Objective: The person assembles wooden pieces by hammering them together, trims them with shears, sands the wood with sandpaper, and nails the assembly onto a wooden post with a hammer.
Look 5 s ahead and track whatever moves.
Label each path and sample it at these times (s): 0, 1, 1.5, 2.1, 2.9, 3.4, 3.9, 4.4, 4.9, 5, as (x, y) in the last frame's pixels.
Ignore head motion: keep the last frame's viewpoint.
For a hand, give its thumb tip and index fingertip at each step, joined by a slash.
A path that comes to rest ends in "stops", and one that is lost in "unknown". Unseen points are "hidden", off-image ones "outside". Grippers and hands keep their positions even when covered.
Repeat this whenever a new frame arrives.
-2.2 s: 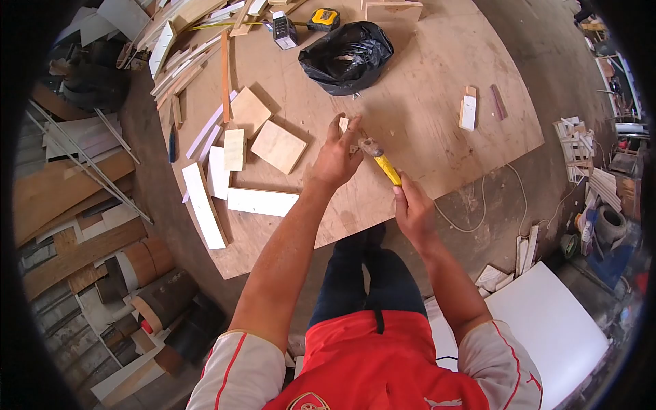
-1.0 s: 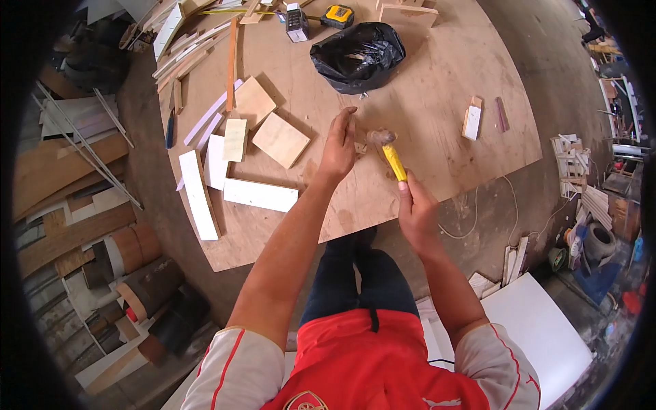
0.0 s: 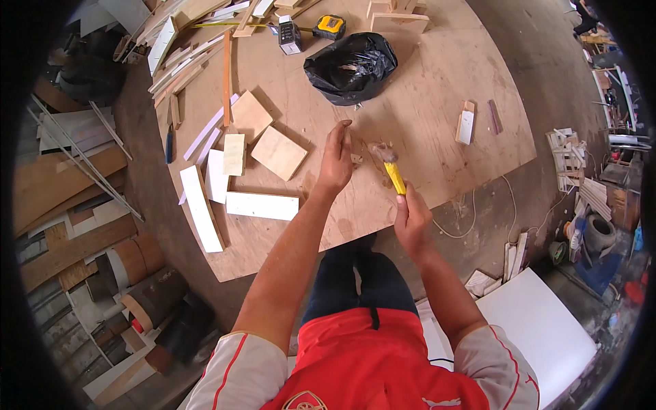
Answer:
yellow and black handled hammer: (398, 181) (410, 157) (426, 175) stops
small wooden shelf piece with support block: (353, 154) (337, 151) (335, 143) (391, 137) (413, 237) (441, 226) (542, 125) (540, 104) (569, 101) (572, 88)
wooden post with attached shelves: (398, 15) (398, 15) (398, 15) outside (489, 1) outside outside outside outside outside
left hand: (348, 137)/(349, 124) (345, 146)/(327, 139) (328, 132)/(330, 139) (382, 132)/(380, 130) (406, 239)/(402, 224) (438, 231)/(427, 213) (550, 111)/(529, 114) (542, 87)/(528, 98) (585, 90)/(555, 90) (578, 85)/(550, 72)
right hand: (395, 197)/(400, 180) (409, 170)/(416, 158) outside outside (539, 65)/(507, 15) (521, 56)/(503, 18) (510, 21)/outside (555, 43)/outside (574, 122)/(576, 105) (576, 113)/(576, 98)

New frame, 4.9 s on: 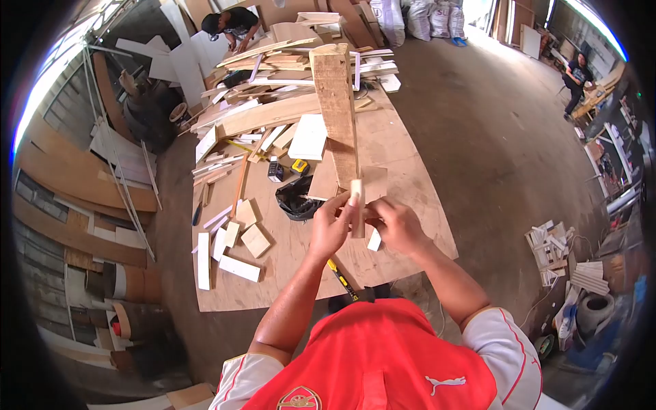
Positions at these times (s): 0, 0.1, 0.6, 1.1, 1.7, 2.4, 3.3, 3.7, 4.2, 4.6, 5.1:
small wooden shelf piece with support block: (357, 208) (377, 198) (383, 138) (380, 115) (378, 116) (374, 118) (363, 125) (377, 168) (403, 221) (424, 252) (410, 276)
wooden post with attached shelves: (343, 138) (343, 139) (343, 142) (346, 120) (349, 124) (345, 128) (355, 158) (366, 204) (393, 249) (419, 282) (408, 305)
left hand: (353, 199)/(352, 205) (344, 198)/(347, 195) (341, 153)/(336, 138) (349, 130)/(346, 125) (350, 127)/(350, 129) (346, 129)/(348, 126) (339, 141)/(352, 141) (349, 184)/(366, 181) (378, 233)/(394, 226) (402, 262)/(417, 259) (391, 284)/(406, 281)
right hand: (374, 219)/(372, 209) (383, 213)/(384, 203) (371, 152)/(373, 144) (367, 127)/(368, 119) (366, 128)/(367, 123) (360, 134)/(361, 127) (354, 140)/(354, 134) (366, 185)/(366, 177) (394, 237)/(397, 224) (418, 267)/(423, 256) (402, 289)/(410, 280)

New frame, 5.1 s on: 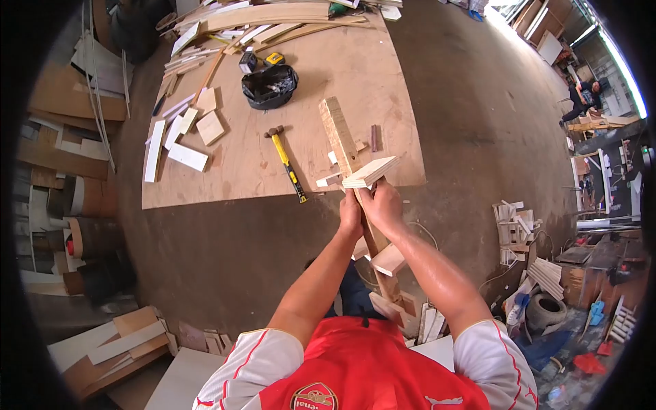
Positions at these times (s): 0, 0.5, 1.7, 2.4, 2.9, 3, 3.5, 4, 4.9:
small wooden shelf piece with support block: (370, 172) (358, 193) (337, 199) (328, 190) stops
wooden post with attached shelves: (363, 210) (357, 220) (343, 238) (329, 239) (329, 241) (329, 242) (328, 239) stops
left hand: (347, 184)/(365, 187) (339, 206)/(356, 202) (323, 211)/(345, 211) (315, 197)/(334, 206) (317, 200)/(336, 205) (317, 200)/(335, 205) (332, 219)/(318, 202) (330, 214)/(319, 202) (326, 210)/(318, 199)
right hand: (359, 185)/(370, 178) (349, 207)/(361, 200) (328, 216)/(342, 209) (319, 200)/(330, 200) (321, 201)/(333, 200) (320, 202)/(332, 200) (321, 202)/(333, 201) (322, 203)/(334, 203) (321, 206)/(328, 202)

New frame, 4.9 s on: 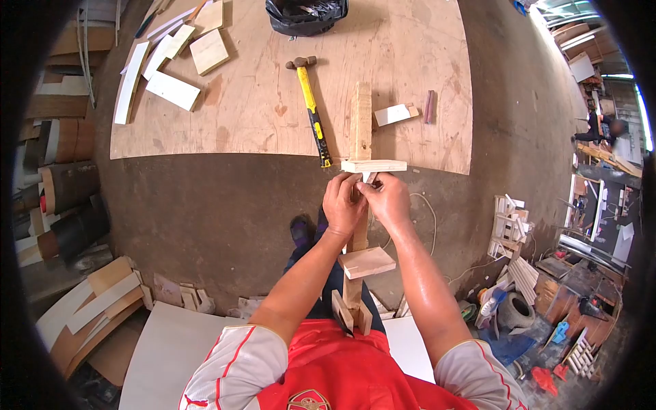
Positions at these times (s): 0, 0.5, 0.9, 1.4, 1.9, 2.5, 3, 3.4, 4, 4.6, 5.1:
wooden post with attached shelves: (360, 225) (358, 226) (356, 229) (354, 228) (357, 228) (360, 218) (360, 210) (361, 207) (360, 207) (361, 207) (361, 216)

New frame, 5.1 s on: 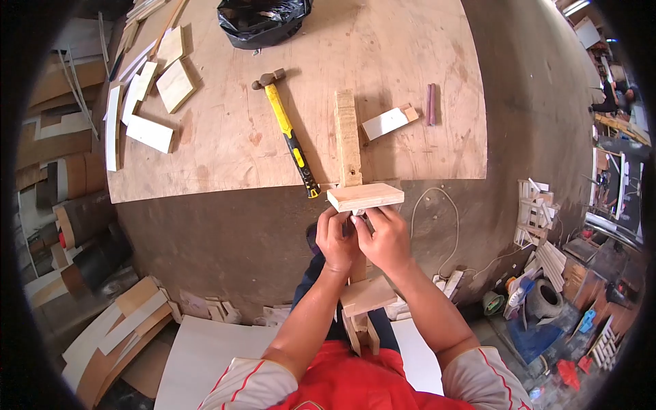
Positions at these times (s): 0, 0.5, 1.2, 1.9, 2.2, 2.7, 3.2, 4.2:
yellow and black handled hammer: (288, 133) (288, 133) (288, 133) (288, 133) (288, 133) (294, 121) (416, 173) (381, 184)
small wooden shelf piece with support block: (365, 197) (364, 195) (365, 196) (364, 195) (355, 196) (356, 196) (359, 197) (348, 198)
wooden post with attached shelves: (357, 251) (353, 257) (351, 255) (345, 258) (344, 262) (342, 267) (349, 267) (367, 253)
left hand: (354, 218)/(347, 212) (354, 216)/(348, 211) (354, 216)/(347, 210) (356, 219)/(346, 211) (358, 216)/(347, 212) (356, 218)/(346, 209) (356, 218)/(347, 208) (331, 205)/(351, 186)
right hand: (359, 219)/(361, 206) (360, 218)/(363, 211) (359, 218)/(362, 214) (358, 240)/(372, 233) (299, 160)/(294, 145) (285, 121)/(294, 114) (386, 197)/(400, 180) (373, 198)/(383, 184)

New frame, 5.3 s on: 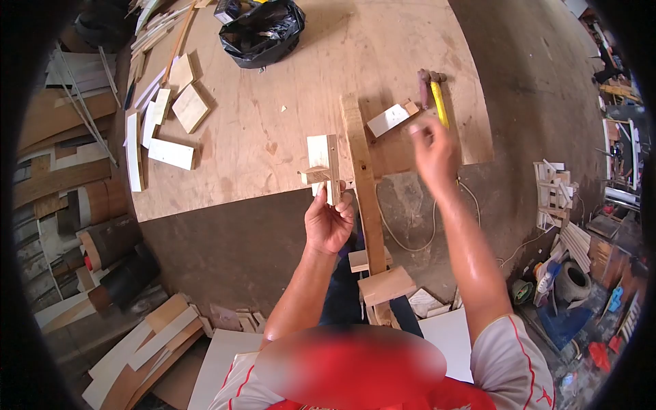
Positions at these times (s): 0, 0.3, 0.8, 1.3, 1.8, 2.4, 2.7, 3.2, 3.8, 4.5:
small wooden shelf piece with support block: (323, 169) (328, 174) (314, 223) (294, 227) (251, 237) (206, 53) (226, 13) (212, 15) (218, 25) (170, 162)
wooden post with attached shelves: (371, 220) (371, 220) (366, 220) (358, 254) (373, 360) hidden hidden hidden hidden outside
left hand: (316, 187)/(333, 180) (325, 195)/(335, 184) (311, 239)/(322, 231) (290, 246)/(303, 238) (252, 256)/(263, 247) (201, 76)/(224, 53) (219, 26)/(241, 15) (203, 24)/(227, 16) (209, 39)/(230, 33) (171, 179)/(185, 164)
right hand: (413, 127)/(420, 119) (349, 175)/(357, 166) (366, 212)/(365, 212) (370, 239)/(371, 240) (406, 265)/(413, 222) unknown

